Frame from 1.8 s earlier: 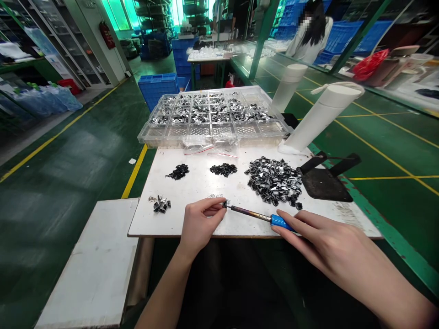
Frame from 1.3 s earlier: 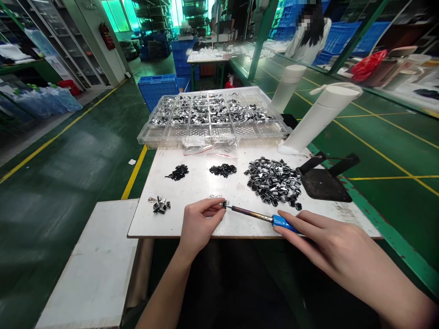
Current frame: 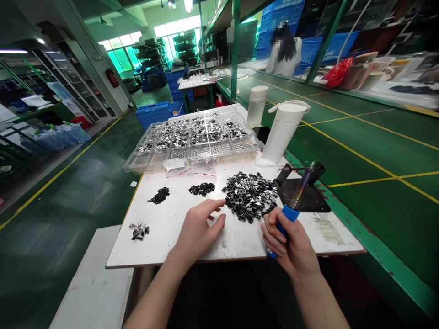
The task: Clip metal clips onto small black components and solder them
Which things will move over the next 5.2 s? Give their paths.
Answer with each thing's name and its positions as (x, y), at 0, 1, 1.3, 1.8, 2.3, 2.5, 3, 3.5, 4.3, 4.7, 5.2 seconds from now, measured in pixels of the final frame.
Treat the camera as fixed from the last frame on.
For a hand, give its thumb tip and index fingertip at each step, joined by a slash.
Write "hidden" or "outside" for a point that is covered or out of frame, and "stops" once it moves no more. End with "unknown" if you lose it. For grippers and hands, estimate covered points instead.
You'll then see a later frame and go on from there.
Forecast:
blue-handled soldering iron: (290, 213) (307, 227) (309, 227) (375, 232) (331, 212) (313, 203) stops
large pile of black and silver components: (250, 196) (255, 194) (257, 193) (258, 197) (259, 197) (257, 198) (252, 198) (247, 198) (243, 198) stops
left hand: (223, 214)/(229, 202) (268, 219)/(239, 173) (270, 215)/(243, 171) (263, 188)/(243, 170) (261, 185)/(243, 170) (263, 185)/(243, 171) (260, 180)/(247, 169) (262, 178)/(258, 171) (275, 186)/(275, 177) (277, 179)/(278, 182) (276, 165)/(272, 176)
right hand: (277, 211)/(272, 224) (286, 227)/(276, 238) (285, 228)/(276, 238) (337, 211)/(319, 225) (340, 224)/(333, 211) (319, 213)/(318, 203) (240, 223)/(260, 183) (233, 215)/(257, 178) (232, 213)/(264, 177) (232, 213)/(263, 175) (233, 209)/(263, 169)

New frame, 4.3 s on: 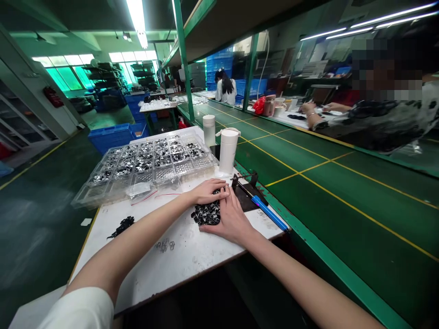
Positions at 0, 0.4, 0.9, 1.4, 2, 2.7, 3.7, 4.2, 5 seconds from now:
large pile of black and silver components: (209, 210) (207, 211) (208, 209) (210, 206) stops
left hand: (229, 195)/(230, 187) (228, 188)/(231, 191) (226, 178)/(226, 186) (226, 175)/(226, 183) (226, 178)/(227, 185) (223, 175)/(224, 183) (225, 178)/(226, 183) (224, 175)/(228, 183) (222, 171)/(231, 183)
right hand: (199, 227)/(221, 188) (200, 227)/(221, 187) (200, 223)/(219, 182) (202, 219)/(220, 181) (204, 216)/(221, 181) (208, 213)/(221, 180) (207, 213)/(222, 180) (207, 213)/(220, 181) (207, 212)/(219, 183)

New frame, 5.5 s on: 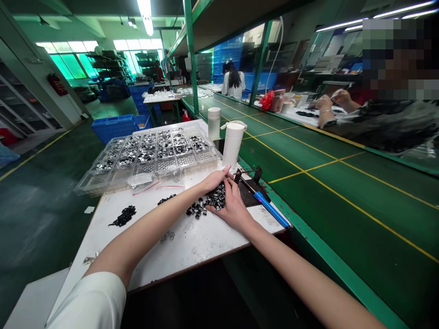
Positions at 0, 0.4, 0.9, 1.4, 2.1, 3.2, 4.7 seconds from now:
left hand: (230, 164)/(235, 180) (228, 163)/(233, 180) (230, 166)/(232, 182) (227, 166)/(230, 177) (217, 212)/(201, 186) (221, 215)/(212, 176) (225, 219)/(221, 173)
right hand: (208, 205)/(222, 176) (208, 205)/(221, 176) (208, 205)/(222, 175) (208, 205)/(221, 177) (208, 204)/(221, 180) (207, 201)/(221, 180) (213, 194)/(221, 180)

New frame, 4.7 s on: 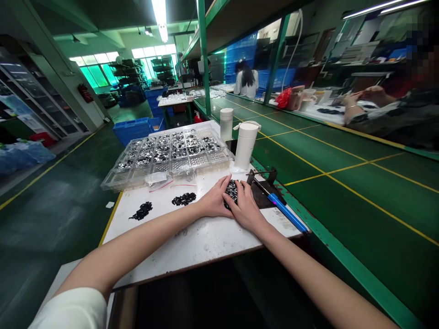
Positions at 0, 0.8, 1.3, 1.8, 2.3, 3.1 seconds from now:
left hand: (237, 219)/(233, 173) (238, 222)/(235, 176) (238, 222)/(235, 177) (236, 170)/(240, 179) (240, 173)/(242, 183) (226, 157)/(233, 164)
right hand: (225, 194)/(233, 181) (227, 193)/(234, 180) (229, 192)/(235, 180) (231, 191)/(235, 180) stops

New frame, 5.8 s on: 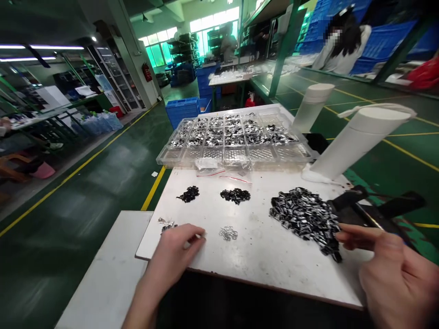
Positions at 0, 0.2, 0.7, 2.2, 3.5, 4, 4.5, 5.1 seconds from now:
small metal clip: hidden (209, 242) (209, 240) (218, 229) (225, 240) (226, 242) (227, 239) (226, 239)
small black component: hidden hidden (321, 250) (228, 229) (228, 242) stops
left hand: (197, 235)/(199, 234) (210, 245)/(210, 245) (207, 241)/(213, 242) (218, 233)/(222, 225) (223, 245)/(229, 238) (228, 248)/(228, 238) (227, 245)/(229, 237) (227, 243)/(230, 235)
right hand: (377, 232)/(342, 225) (370, 230)/(337, 227) (324, 252)/(320, 253) (232, 228)/(227, 232) (231, 245)/(225, 242) (233, 245)/(225, 240) (235, 246)/(226, 239) (235, 245)/(224, 235)

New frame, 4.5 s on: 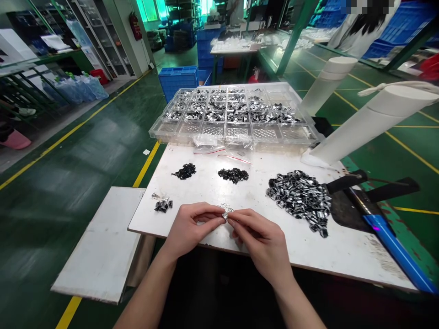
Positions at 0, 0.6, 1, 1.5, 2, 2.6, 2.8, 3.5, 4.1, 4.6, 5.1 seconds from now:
small metal clip: (225, 216) (224, 215) (225, 215) (224, 216) (224, 218) (225, 219) (225, 218) (225, 219) (225, 220) (225, 220) (224, 224)
left hand: (225, 221)/(227, 213) (225, 219)/(228, 212) (226, 221)/(229, 212) (225, 222)/(229, 215) (224, 222)/(230, 216) (223, 222)/(227, 218) (223, 222)/(227, 216) (223, 224)/(227, 216) (222, 221)/(225, 211) (223, 222)/(230, 212) (221, 225)/(231, 223)

